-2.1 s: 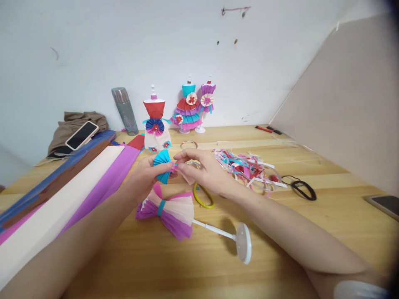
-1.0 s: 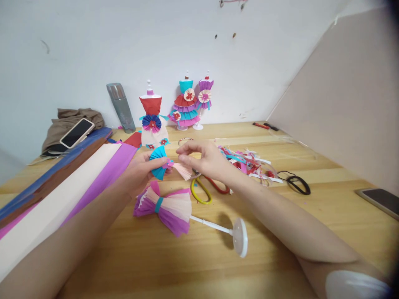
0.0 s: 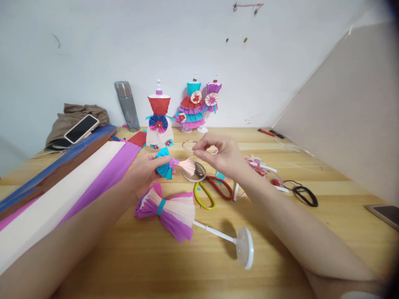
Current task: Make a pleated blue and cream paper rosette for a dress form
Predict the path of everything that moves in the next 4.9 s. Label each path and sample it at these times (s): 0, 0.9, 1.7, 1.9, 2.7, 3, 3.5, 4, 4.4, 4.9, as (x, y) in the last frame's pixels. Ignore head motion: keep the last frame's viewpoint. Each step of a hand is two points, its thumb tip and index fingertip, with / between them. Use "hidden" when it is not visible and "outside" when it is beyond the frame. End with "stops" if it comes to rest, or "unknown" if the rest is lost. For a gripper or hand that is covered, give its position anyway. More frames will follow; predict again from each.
pleated blue and cream paper rosette: (174, 164) (167, 154) (172, 163) (170, 164) (174, 152) (173, 152) (176, 152) (177, 153) (177, 153) (177, 162)
left hand: (174, 157)/(172, 160) (163, 147)/(163, 150) (176, 157)/(171, 160) (174, 155)/(167, 158) (185, 171)/(183, 168) (179, 164)/(174, 165) (175, 158)/(170, 159) (176, 158)/(172, 157) (178, 159)/(176, 157) (175, 167)/(173, 163)
right hand: (193, 153)/(192, 156) (196, 169)/(192, 173) (179, 167)/(185, 171) (177, 170)/(183, 173) (175, 168)/(179, 166) (178, 163)/(182, 164) (179, 165)/(180, 162) (183, 166)/(185, 166) (184, 167)/(186, 166) (197, 145)/(192, 149)

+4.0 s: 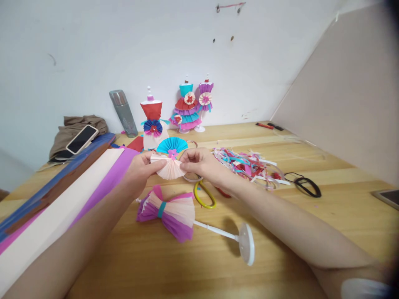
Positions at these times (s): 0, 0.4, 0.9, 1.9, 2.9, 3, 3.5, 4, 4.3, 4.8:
pleated blue and cream paper rosette: (172, 155) (172, 155) (173, 164) (177, 173) (179, 176) (179, 176) (178, 169) stops
left hand: (171, 161)/(168, 160) (173, 161)/(172, 159) (171, 170)/(169, 165) (178, 169)/(171, 165) (178, 170)/(175, 154) (177, 168)/(174, 155) (177, 167)/(175, 170) (176, 173)/(172, 177) (176, 172)/(172, 176) (177, 168)/(174, 173)
right hand: (179, 168)/(181, 168) (181, 168)/(182, 168) (192, 147)/(188, 150) (176, 166)/(178, 168) (175, 167)/(181, 167) (175, 166)/(181, 166) (178, 161)/(175, 152) (181, 172)/(179, 174) (182, 171)/(179, 176) (179, 169)/(179, 173)

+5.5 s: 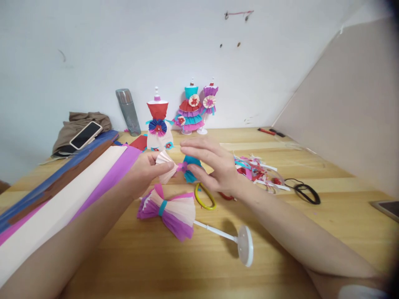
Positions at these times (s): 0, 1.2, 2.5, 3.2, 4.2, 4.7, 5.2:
pleated blue and cream paper rosette: (181, 168) (177, 169) (180, 158) (181, 156) (179, 167) (176, 162) (177, 154)
left hand: (178, 165)/(176, 169) (178, 169)/(170, 171) (177, 156)/(178, 160) (181, 162)/(177, 160) (166, 172)/(172, 171) (161, 164)/(173, 165) (146, 139)/(149, 138)
right hand: (189, 165)/(176, 155) (182, 170)/(184, 174) (185, 157)/(188, 164) (185, 155)/(188, 161) (196, 134)/(190, 162) (190, 153)/(187, 161) (187, 152)/(188, 157)

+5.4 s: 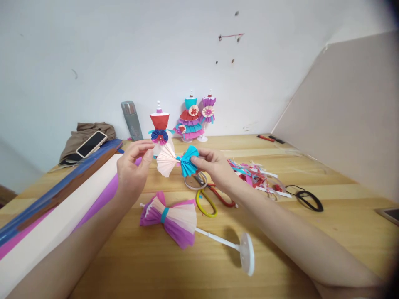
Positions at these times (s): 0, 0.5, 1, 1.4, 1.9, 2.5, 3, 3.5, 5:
pleated blue and cream paper rosette: (178, 159) (176, 162) (171, 171) (172, 170) (170, 170) (166, 183) (176, 157) (178, 151) (177, 175)
left hand: (151, 150)/(154, 147) (167, 154)/(171, 162) (168, 158)/(165, 166) (165, 156)/(164, 153) (172, 166)/(170, 171) (176, 169)/(173, 172) (152, 143)/(168, 157) (172, 165)/(170, 156) (180, 176)/(175, 169)
right hand: (188, 160)/(188, 163) (185, 162)/(183, 163) (187, 160)/(182, 170) (183, 163)/(184, 170) (181, 167)/(181, 172) (178, 179)/(176, 183) (189, 157)/(189, 158) (189, 155)/(189, 152) (181, 176)/(181, 178)

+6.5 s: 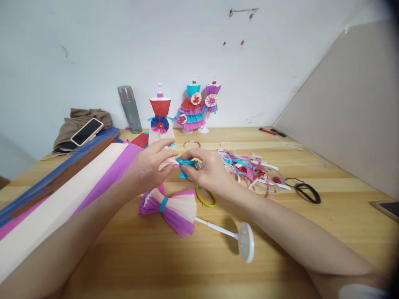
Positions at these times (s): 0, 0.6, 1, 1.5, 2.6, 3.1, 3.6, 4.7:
left hand: (172, 163)/(180, 157) (174, 160)/(176, 167) (175, 160)/(172, 167) (174, 164)/(171, 171) (172, 162)/(167, 172) (172, 161)/(168, 168) (170, 160)/(169, 167) (177, 168)/(176, 173)
right hand: (183, 165)/(180, 164) (186, 161)/(185, 164) (186, 162)/(186, 166) (185, 161)/(188, 163) (183, 165)/(183, 171) (186, 167)/(182, 170) (184, 168)/(182, 168) (184, 169)/(183, 172)

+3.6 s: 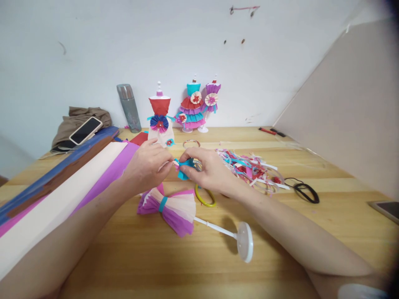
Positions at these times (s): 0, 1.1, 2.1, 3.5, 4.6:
pleated blue and cream paper rosette: (177, 165) (179, 169) (174, 154) (179, 155) (178, 155)
left hand: (170, 159)/(169, 166) (177, 167)/(175, 172) (177, 159)/(176, 159) (182, 161)/(179, 166) (177, 158)/(178, 166)
right hand: (184, 167)/(182, 168) (184, 169)/(183, 172) (186, 158)/(181, 154) (183, 159)/(183, 164) (184, 159)/(185, 169)

